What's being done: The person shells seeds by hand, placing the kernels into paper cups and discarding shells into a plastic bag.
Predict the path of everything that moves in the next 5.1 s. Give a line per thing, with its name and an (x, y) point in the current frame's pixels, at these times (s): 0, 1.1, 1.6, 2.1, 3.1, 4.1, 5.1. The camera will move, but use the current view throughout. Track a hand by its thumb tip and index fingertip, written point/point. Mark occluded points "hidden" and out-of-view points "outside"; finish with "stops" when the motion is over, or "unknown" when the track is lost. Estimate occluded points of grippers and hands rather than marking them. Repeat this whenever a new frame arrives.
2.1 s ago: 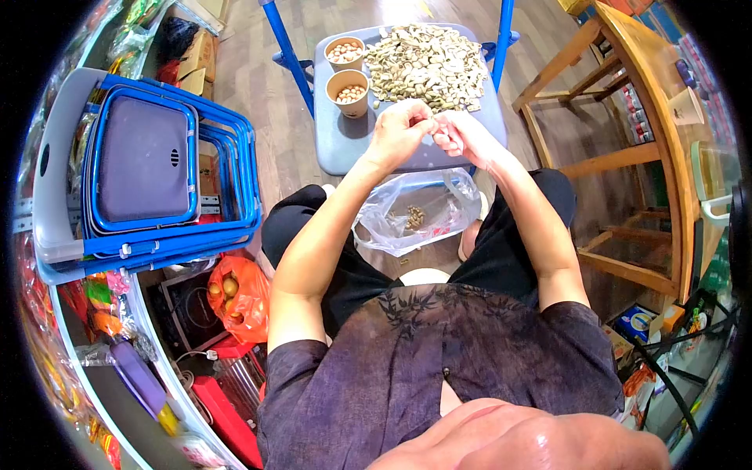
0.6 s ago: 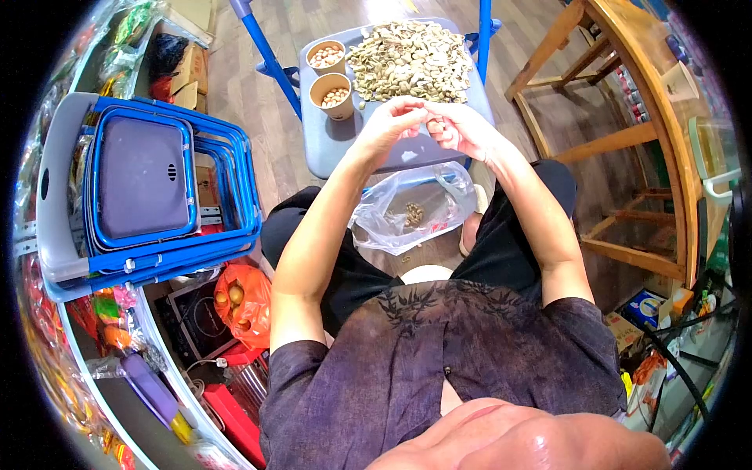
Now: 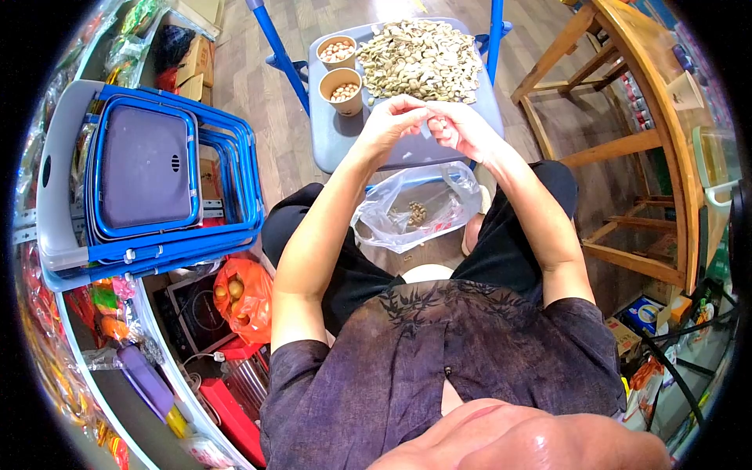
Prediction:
translucent plastic bag: (417, 208) (417, 208) (417, 208) (417, 208) (415, 210) (430, 244) (439, 257)
left hand: (424, 113)/(426, 110) (347, 78)/(344, 72) (398, 109)/(404, 105) (419, 100)/(419, 93) (413, 187)/(420, 186) (434, 231)/(441, 226) (418, 243)/(419, 240)
right hand: (431, 104)/(430, 117) (440, 112)/(442, 101) (446, 110)/(445, 100) (452, 108)/(447, 103) (454, 195)/(467, 182) (493, 310)/(493, 303) (497, 312)/(493, 303)

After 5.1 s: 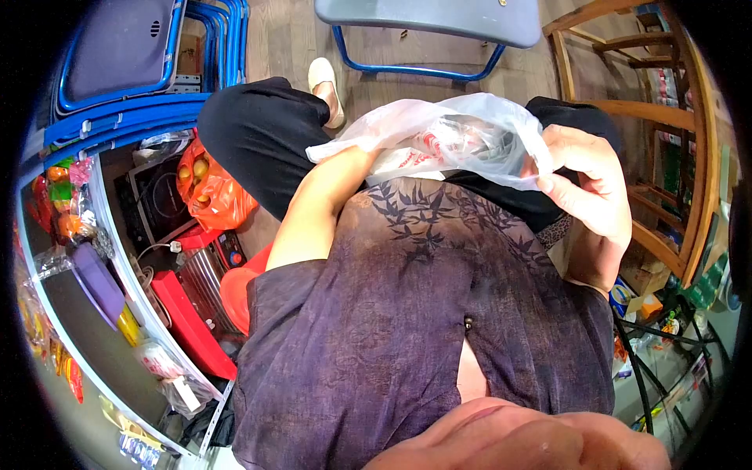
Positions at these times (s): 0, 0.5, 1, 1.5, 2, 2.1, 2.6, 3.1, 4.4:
translucent plastic bag: (441, 141) (436, 137) (439, 141) (443, 140) (430, 74) (428, 72) (426, 100) stops
handful of unshelled peanuts: hidden (412, 120) (414, 135) (415, 148) (432, 94) (437, 79) outside outside outside
left hand: (415, 127)/(417, 124) (413, 128)/(413, 124) (414, 136)/(414, 133) (419, 148)/(418, 144) (397, 90)/(394, 86) (407, 81)/(406, 78) outside outside outside
right hand: (540, 189)/(534, 177) (538, 188)/(529, 179) (533, 186)/(523, 174) (542, 174)/(540, 165) (522, 80)/(518, 83) (513, 75)/(511, 77) outside outside outside

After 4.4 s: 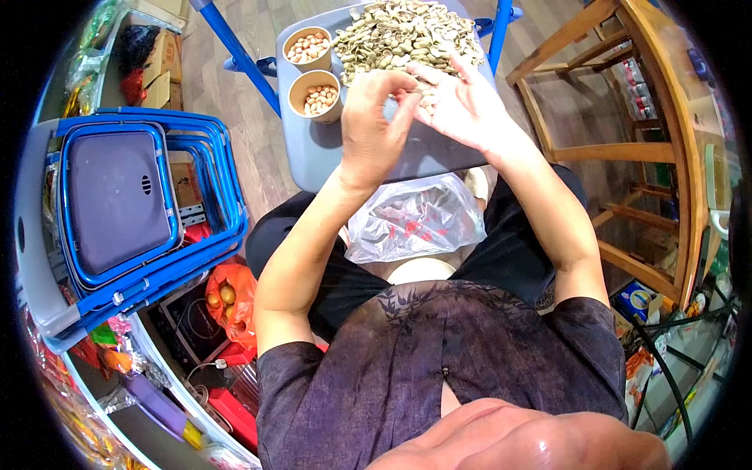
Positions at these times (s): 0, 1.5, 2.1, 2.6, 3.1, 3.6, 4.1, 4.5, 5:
handful of unshelled peanuts: (425, 102) (433, 105) hidden hidden hidden hidden hidden hidden (425, 134)
left hand: (416, 98)/(410, 88) (386, 89)/(398, 84) (395, 91)/(405, 83) (405, 101)/(401, 92) (406, 111)/(403, 108) (410, 111)/(410, 112) (391, 99)/(401, 102) (402, 110)/(415, 109) (404, 130)/(406, 123)
right hand: (453, 54)/(406, 64) (422, 79)/(409, 96) (414, 90)/(409, 106) (416, 84)/(417, 107) (408, 95)/(421, 119) (415, 97)/(421, 121) (412, 85)/(433, 114) (406, 98)/(416, 128) (404, 115)/(421, 137)

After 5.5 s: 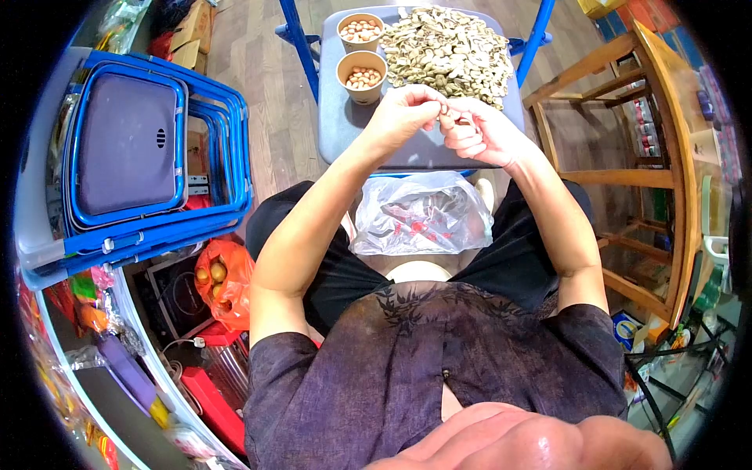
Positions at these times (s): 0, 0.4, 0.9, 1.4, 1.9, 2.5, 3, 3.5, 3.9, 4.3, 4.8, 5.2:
handful of unshelled peanuts: (463, 121) (466, 119) (469, 120) (470, 120) (469, 123) (485, 114) hidden hidden hidden hidden hidden hidden
left hand: (439, 108)/(446, 109) (441, 107)/(448, 104) (410, 81)/(420, 68) (461, 114)/(472, 108) (462, 114)/(472, 106) (454, 89)/(461, 86) (457, 104)/(457, 95) (453, 106)/(457, 99) (460, 110)/(455, 99) (457, 115)/(453, 106) (447, 115)/(443, 109) (447, 104)/(448, 103)
right hand: (450, 100)/(455, 125) (454, 97)/(460, 120) (478, 75)/(439, 90) (493, 72)/(447, 81) (493, 73)/(447, 80) (483, 87)/(466, 104) (467, 98)/(464, 118) (469, 104)/(485, 122) (464, 99)/(468, 117) (462, 99)/(463, 116) (455, 107)/(452, 125) (461, 105)/(457, 120)

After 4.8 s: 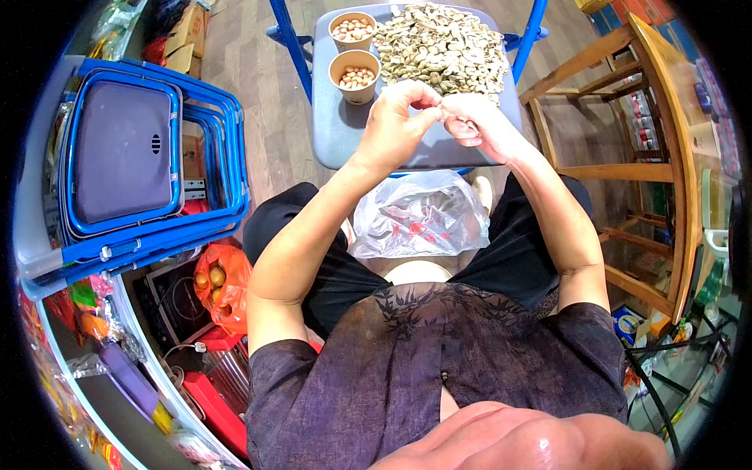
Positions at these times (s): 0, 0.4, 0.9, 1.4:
left hand: (441, 112)/(436, 106) (440, 101)/(441, 100) (446, 105)/(452, 104) (449, 109)/(448, 104)

